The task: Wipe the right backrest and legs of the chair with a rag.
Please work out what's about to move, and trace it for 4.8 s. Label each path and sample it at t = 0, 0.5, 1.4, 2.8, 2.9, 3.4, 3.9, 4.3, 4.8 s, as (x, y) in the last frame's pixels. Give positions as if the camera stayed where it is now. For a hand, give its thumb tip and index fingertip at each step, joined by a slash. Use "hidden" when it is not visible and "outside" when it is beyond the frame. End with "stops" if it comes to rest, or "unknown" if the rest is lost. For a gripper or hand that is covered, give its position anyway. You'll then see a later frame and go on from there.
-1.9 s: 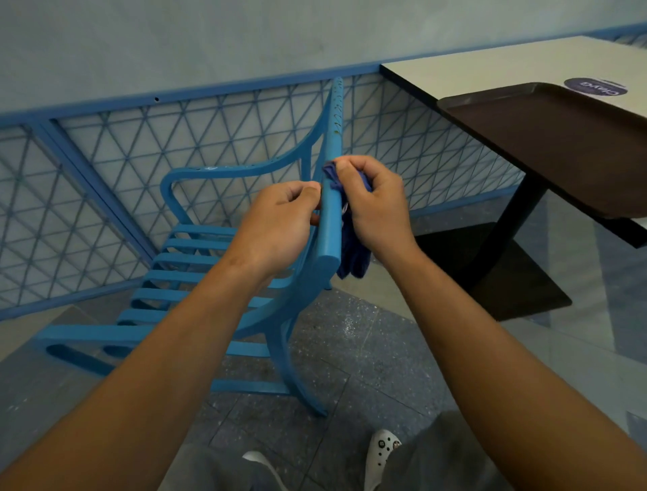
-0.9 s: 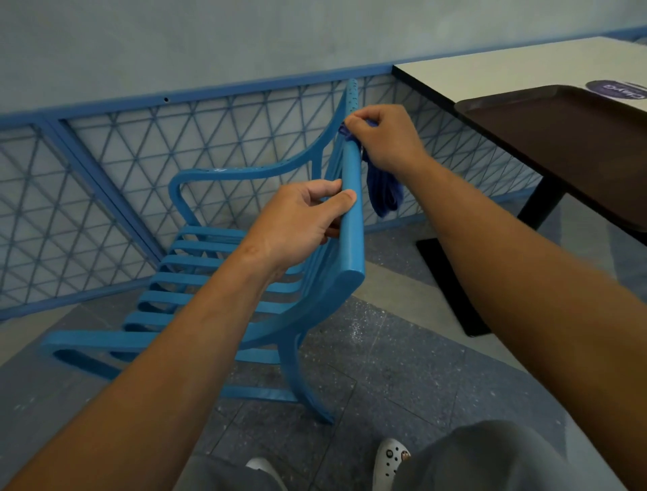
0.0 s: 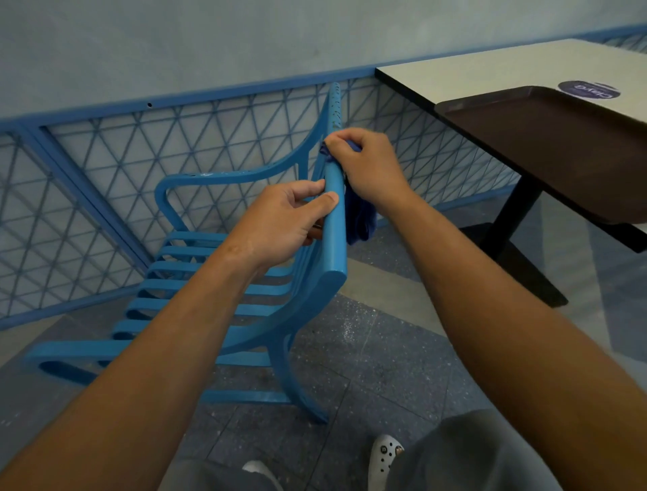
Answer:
blue slatted chair: (275, 283) (279, 282) (279, 321) (295, 304) (295, 310) (291, 299) (291, 290) stops
dark blue rag: (356, 202) (351, 183) (361, 247) (346, 257) (340, 267) (366, 239) (362, 250) (389, 221) (394, 211)
left hand: (336, 193)/(336, 182) (336, 191)/(340, 182) (366, 244)/(362, 221) (277, 328)/(321, 253) (254, 345)/(306, 266) (316, 258)/(331, 205) (341, 229)/(363, 206) (340, 227)/(357, 196) (341, 225)/(354, 202)
right hand: (331, 141)/(323, 151) (337, 124)/(328, 131) (335, 173)/(323, 178) (317, 203)/(313, 215) (309, 221)/(302, 226) (341, 209)/(345, 194) (359, 202)/(356, 190) (394, 173)/(388, 168) (399, 160)/(391, 156)

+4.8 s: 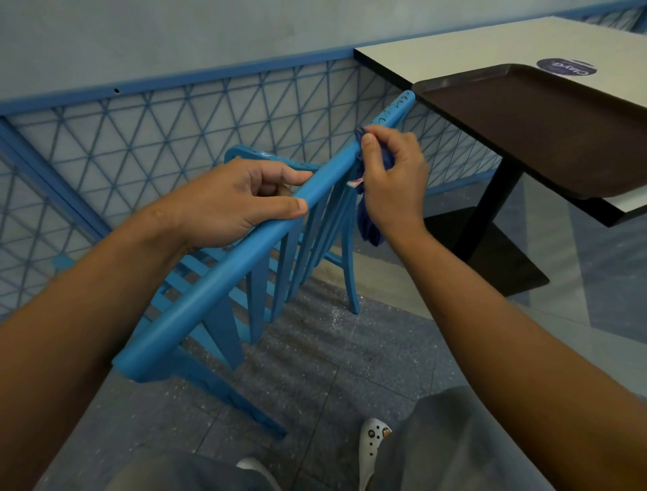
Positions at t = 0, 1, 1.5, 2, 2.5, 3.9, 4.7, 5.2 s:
blue slatted chair: (260, 278) (255, 282) (253, 284) (254, 286) (250, 291) (251, 294) (252, 299) (244, 296)
dark blue rag: (368, 192) (383, 194) (374, 193) (373, 197) (362, 196) (352, 240) (344, 233) (310, 236)
left hand: (307, 206)/(322, 182) (305, 205)/(319, 182) (304, 207)/(316, 181) (303, 208)/(295, 193) (281, 224)/(291, 204) (271, 230)/(277, 212) (270, 255)/(278, 223) (221, 271)/(234, 230)
right hand: (370, 139)/(363, 135) (352, 127)/(343, 136) (336, 131)/(338, 158) (334, 134)/(337, 158) (322, 147)/(321, 159) (307, 176)/(294, 179) (314, 174)/(304, 167) (291, 232)/(279, 178)

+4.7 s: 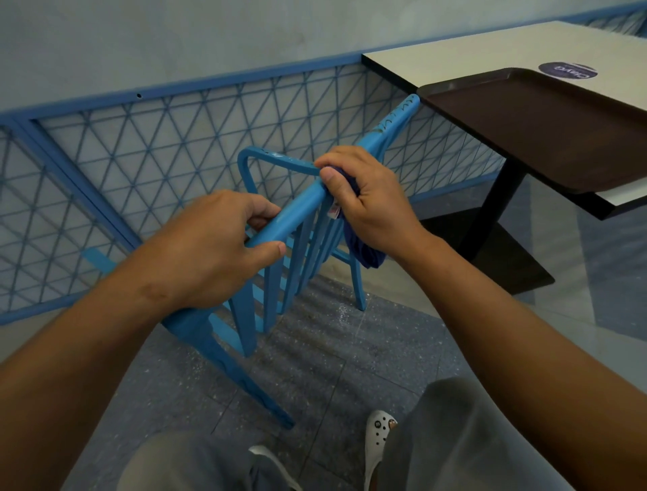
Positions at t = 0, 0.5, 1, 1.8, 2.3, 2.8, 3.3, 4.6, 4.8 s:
blue slatted chair: (273, 277) (266, 275) (246, 265) (250, 263) (253, 262) (257, 256) (261, 252) (279, 247) (278, 246)
dark blue rag: (354, 223) (323, 225) (347, 230) (358, 172) (377, 166) (369, 172) (367, 167) (363, 181) (381, 168)
left hand: (289, 239)/(295, 211) (247, 252)/(257, 217) (228, 227)/(223, 205) (294, 179)/(302, 159) (303, 160)/(308, 150) (302, 160)/(308, 145) (310, 152)/(315, 153) (329, 143)/(335, 127) (329, 143)/(335, 127)
right hand: (327, 169)/(318, 164) (307, 221)/(296, 173) (338, 208)/(338, 180) (351, 137)/(348, 132) (372, 136)/(375, 119) (365, 131)/(366, 118) (363, 129)/(355, 123) (355, 141)/(349, 131) (374, 123)/(366, 119)

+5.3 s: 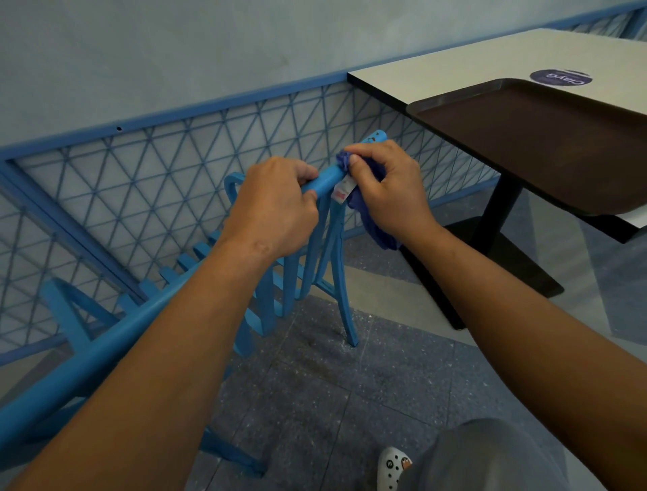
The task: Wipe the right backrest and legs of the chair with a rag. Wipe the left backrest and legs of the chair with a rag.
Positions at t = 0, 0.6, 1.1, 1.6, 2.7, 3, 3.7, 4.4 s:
blue slatted chair: (263, 294) (264, 293) (264, 295) (263, 295) (226, 325) (214, 335) (220, 330) (223, 314)
dark blue rag: (364, 202) (396, 179) (394, 173) (341, 205) (333, 226) (325, 233) (329, 224) (321, 239)
left hand: (312, 182)/(318, 164) (312, 183)/(319, 166) (312, 184)/(319, 169) (307, 184)/(307, 165) (227, 247)/(230, 229) (187, 278)/(191, 250) (153, 298)/(143, 303) (137, 274)/(124, 273)
right hand: (353, 158)/(343, 154) (388, 126)/(376, 126) (388, 127)/(381, 132) (332, 172)/(321, 165) (315, 182)/(304, 184) (310, 178)/(299, 189) (291, 204)/(295, 190) (273, 209)/(297, 197)

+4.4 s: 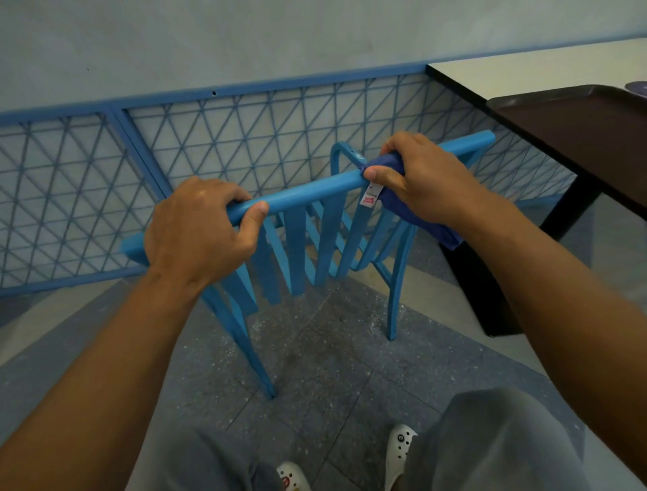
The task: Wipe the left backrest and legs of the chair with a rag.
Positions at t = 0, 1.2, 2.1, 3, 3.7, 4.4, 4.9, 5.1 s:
blue slatted chair: (308, 248) (324, 225) (303, 233) (356, 219) stops
dark blue rag: (399, 200) (402, 192) (212, 182) (225, 248) (224, 287) (220, 273) (224, 280) (227, 294)
left hand: (260, 198)/(245, 198) (293, 159)/(273, 172) (168, 183)/(164, 175) (176, 243)/(186, 232) (226, 267)/(221, 249) (225, 250)/(214, 245) (231, 258)/(222, 255) (226, 275)/(233, 273)
right hand: (367, 167)/(383, 162) (384, 155)/(402, 151) (195, 189)/(199, 175) (212, 242)/(218, 225) (237, 264)/(228, 258) (243, 256)/(243, 256) (239, 267)/(239, 264) (230, 285)/(233, 278)

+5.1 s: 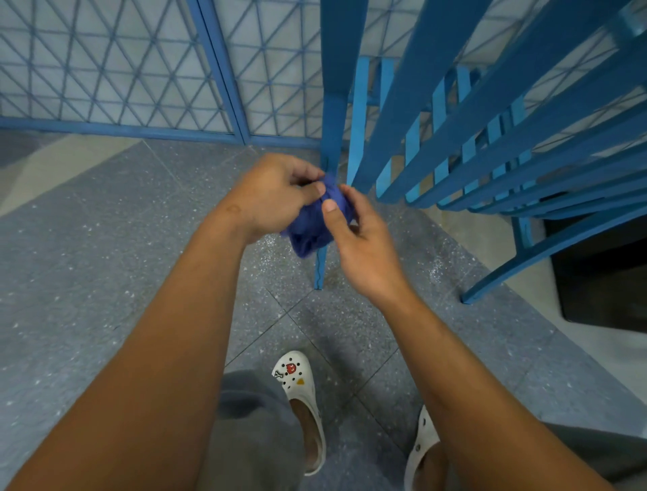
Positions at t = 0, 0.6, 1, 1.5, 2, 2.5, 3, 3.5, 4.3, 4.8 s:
dark blue rag: (317, 218) (332, 205) (323, 206) (348, 266) (319, 220) (327, 228) (326, 232) (351, 266) (328, 236) (359, 271)
left hand: (322, 186)/(333, 185) (288, 109)/(327, 115) (290, 109)/(326, 122) (317, 160)/(325, 149) (313, 144)/(313, 174) (318, 160)/(324, 179) (321, 165)/(327, 168) (322, 174)/(326, 172) (314, 180)/(321, 188) (313, 180)/(324, 185)
right hand: (326, 205)/(327, 192) (333, 159)/(327, 185) (329, 160)/(321, 181) (349, 238)/(347, 239) (321, 191)/(325, 209) (324, 192)/(332, 215) (321, 196)/(332, 219) (356, 233)/(351, 241) (322, 215)/(331, 223) (354, 255)/(358, 253)

